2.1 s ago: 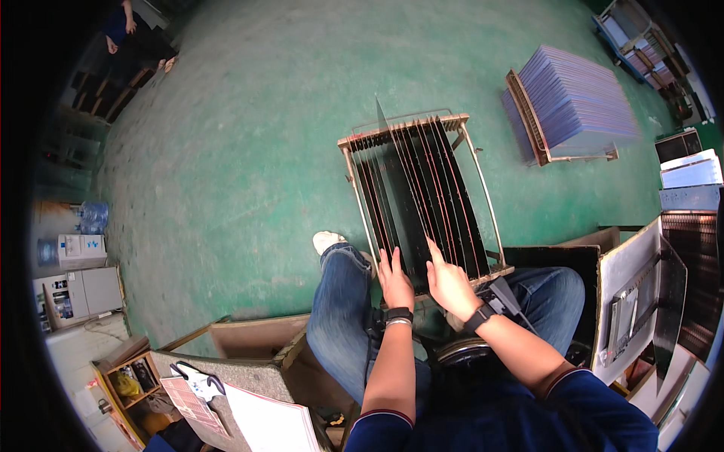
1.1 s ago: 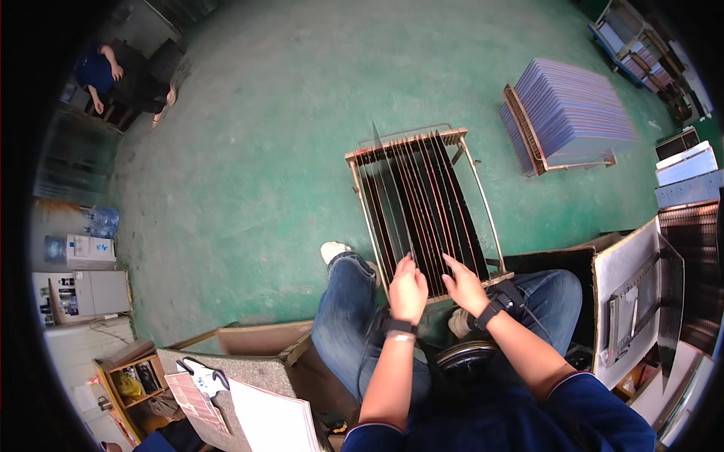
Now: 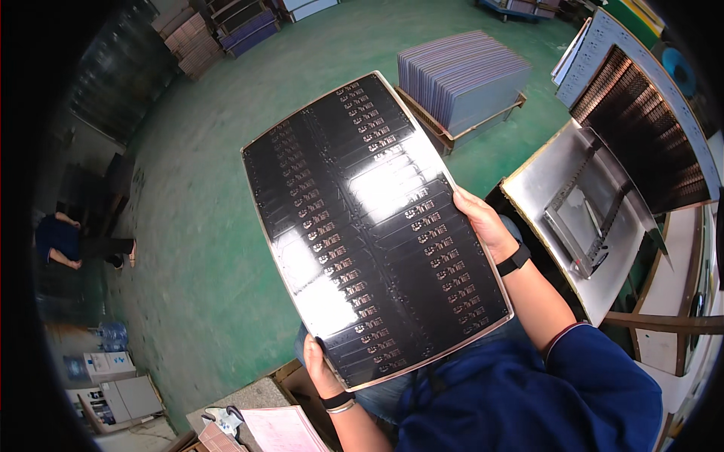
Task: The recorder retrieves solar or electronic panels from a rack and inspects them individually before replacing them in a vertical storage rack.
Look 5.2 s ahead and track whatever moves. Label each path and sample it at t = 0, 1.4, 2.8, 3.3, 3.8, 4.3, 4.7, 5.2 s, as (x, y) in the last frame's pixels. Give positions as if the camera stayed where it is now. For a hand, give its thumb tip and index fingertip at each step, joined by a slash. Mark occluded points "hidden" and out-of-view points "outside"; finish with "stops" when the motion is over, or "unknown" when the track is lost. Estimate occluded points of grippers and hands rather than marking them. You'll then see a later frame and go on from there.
black circuit panel with copper edges: (368, 232) (367, 208) (346, 216) (341, 235) hidden hidden hidden hidden
black circuit panel with copper edges: hidden hidden hidden (335, 241) (304, 244) (380, 225) (367, 169) (364, 230)
left hand: (308, 341)/(320, 327) (300, 305)/(290, 292) (352, 274)/(347, 270) (364, 278)/(361, 279) (307, 319)/(312, 312) (305, 321)/(326, 303) (317, 296)/(314, 289) (290, 292)/(283, 274)
right hand: (455, 193)/(432, 183) (469, 191)/(467, 180) (381, 266)/(375, 244) (381, 285)/(369, 270) (415, 231)/(408, 221) (459, 170)/(441, 166) (480, 173)/(472, 157) (465, 204)/(458, 190)

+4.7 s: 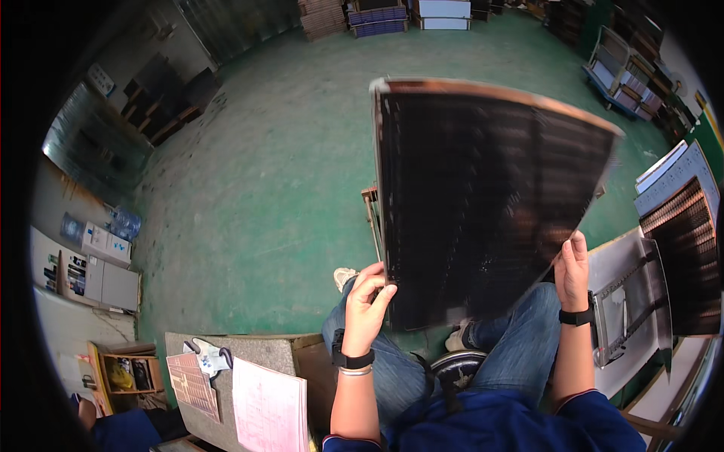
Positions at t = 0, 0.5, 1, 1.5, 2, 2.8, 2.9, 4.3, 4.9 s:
black circuit panel with copper edges: (481, 198) (455, 248) (440, 230) (439, 232) (438, 214) (400, 238) (400, 238) hidden hidden
black circuit panel with copper edges: hidden hidden hidden hidden hidden (391, 240) (391, 240) (461, 239) (485, 324)
left hand: (393, 287)/(392, 279) (368, 272)/(367, 253) (361, 276)/(359, 261) (359, 268)/(354, 254) (390, 281)/(392, 275) (409, 296)/(402, 294) (409, 297)/(402, 296) (344, 303)/(374, 301) (375, 275)/(371, 266)
right hand: (566, 243)/(564, 227) (544, 263)/(544, 249) (538, 270)/(535, 254) (541, 280)/(522, 257) (465, 276)/(466, 261) (417, 297)/(414, 273) (418, 301)/(414, 278) (552, 244)/(537, 224) (552, 253)/(552, 246)

